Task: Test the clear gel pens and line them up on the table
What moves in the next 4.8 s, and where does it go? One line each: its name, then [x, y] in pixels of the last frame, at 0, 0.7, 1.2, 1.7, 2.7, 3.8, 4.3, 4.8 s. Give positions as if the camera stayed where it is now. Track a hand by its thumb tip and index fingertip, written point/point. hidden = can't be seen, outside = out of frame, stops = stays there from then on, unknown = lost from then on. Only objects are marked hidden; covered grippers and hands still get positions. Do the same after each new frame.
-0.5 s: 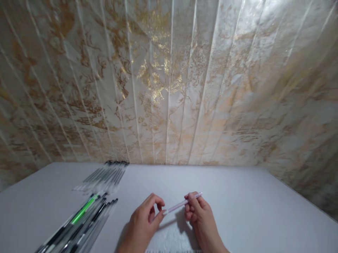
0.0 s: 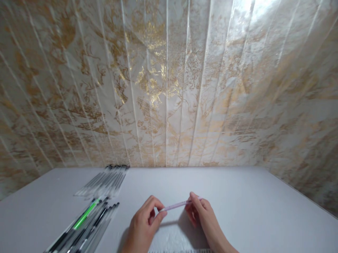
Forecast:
pink pen: [178, 205] [169, 192] [172, 194] [175, 197] [177, 205] [178, 208] [190, 203] [155, 210]
thin dark pen refill: hidden hidden hidden hidden hidden hidden [172, 211] [138, 191]
left hand: [164, 211]/[162, 217] [161, 200]/[156, 207] [164, 202]/[158, 208] [165, 203]/[159, 209] [164, 209]/[162, 214] [156, 203]/[156, 208] [164, 214]/[162, 224] [129, 195]/[129, 202]
right hand: [189, 192]/[189, 211] [182, 211]/[176, 217] unknown

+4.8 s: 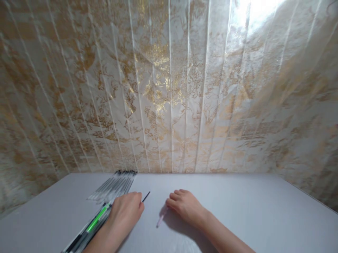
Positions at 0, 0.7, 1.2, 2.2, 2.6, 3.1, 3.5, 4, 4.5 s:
pink pen: [162, 216] [142, 181] [146, 178] [143, 180] [143, 177] hidden hidden hidden hidden
thin dark pen refill: [146, 197] [151, 185] [147, 195] [143, 184] hidden hidden hidden hidden [143, 185]
left hand: [137, 200]/[137, 207] [151, 195]/[153, 199] [139, 185]/[139, 183] [138, 187]/[140, 184] [139, 186]/[141, 185] [146, 175]/[143, 171] unknown
right hand: [168, 206]/[169, 209] [156, 186]/[153, 182] [147, 204]/[143, 196] [138, 204]/[142, 185] [138, 204]/[140, 182] [145, 189]/[143, 182] [148, 184]/[144, 186] [147, 189]/[146, 194] [158, 182]/[152, 179]

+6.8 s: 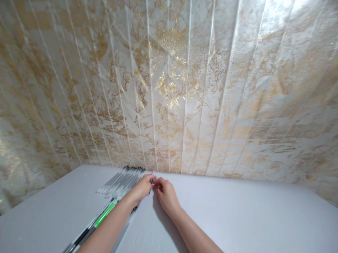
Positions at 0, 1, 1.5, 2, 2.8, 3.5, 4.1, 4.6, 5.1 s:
pink pen: [152, 176] [149, 183] stops
right hand: [160, 190]/[152, 186] [159, 189]/[156, 186] [174, 158]/[174, 153] [207, 174]/[204, 170] [207, 215]/[200, 214] [207, 215]/[200, 214] [205, 213]/[200, 214] [203, 206]/[203, 216] [201, 209]/[199, 218]

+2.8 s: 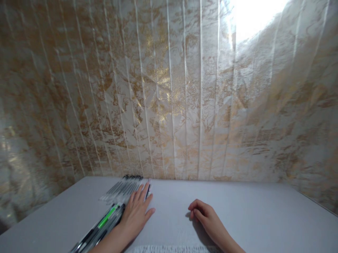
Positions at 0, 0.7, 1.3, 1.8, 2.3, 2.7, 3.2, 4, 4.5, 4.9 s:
left hand: [151, 208]/[153, 196] [112, 211]/[111, 214] [116, 217]/[116, 223] [171, 224]/[176, 226] [171, 227]/[176, 231] [169, 222]/[170, 224] [169, 216]/[167, 226] [167, 213]/[166, 228] [168, 217]/[169, 224] [169, 218]/[170, 227]
right hand: [195, 212]/[190, 212] [195, 213]/[190, 212] [192, 210]/[189, 211] [190, 202]/[191, 213] [187, 204]/[187, 214] [193, 200]/[191, 209] [189, 204]/[197, 217] [193, 197]/[204, 214] stops

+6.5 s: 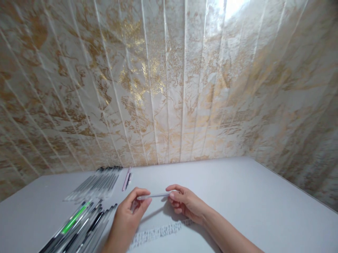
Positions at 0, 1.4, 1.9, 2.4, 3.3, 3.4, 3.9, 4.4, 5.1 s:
clear gel pen with black ink: [155, 196] [137, 179] [133, 178] [132, 176] [132, 181] stops
right hand: [170, 195]/[169, 191] [141, 183]/[138, 181] [139, 185]/[135, 182] [133, 191]/[130, 189] [141, 176]/[138, 171] [141, 176]/[138, 172] [142, 179]/[138, 174] [143, 178]/[135, 172] [135, 192]/[134, 188]

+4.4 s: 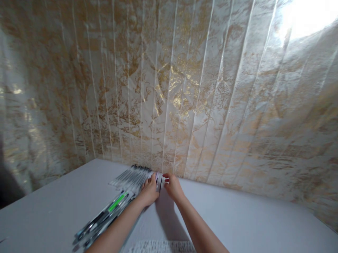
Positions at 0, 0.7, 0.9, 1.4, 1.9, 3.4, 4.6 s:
right hand: [170, 186]/[163, 177] [162, 197]/[161, 192] [165, 190]/[161, 186] [166, 186]/[163, 181] [173, 191]/[170, 186] [200, 205]/[207, 221] [202, 209]/[209, 226]

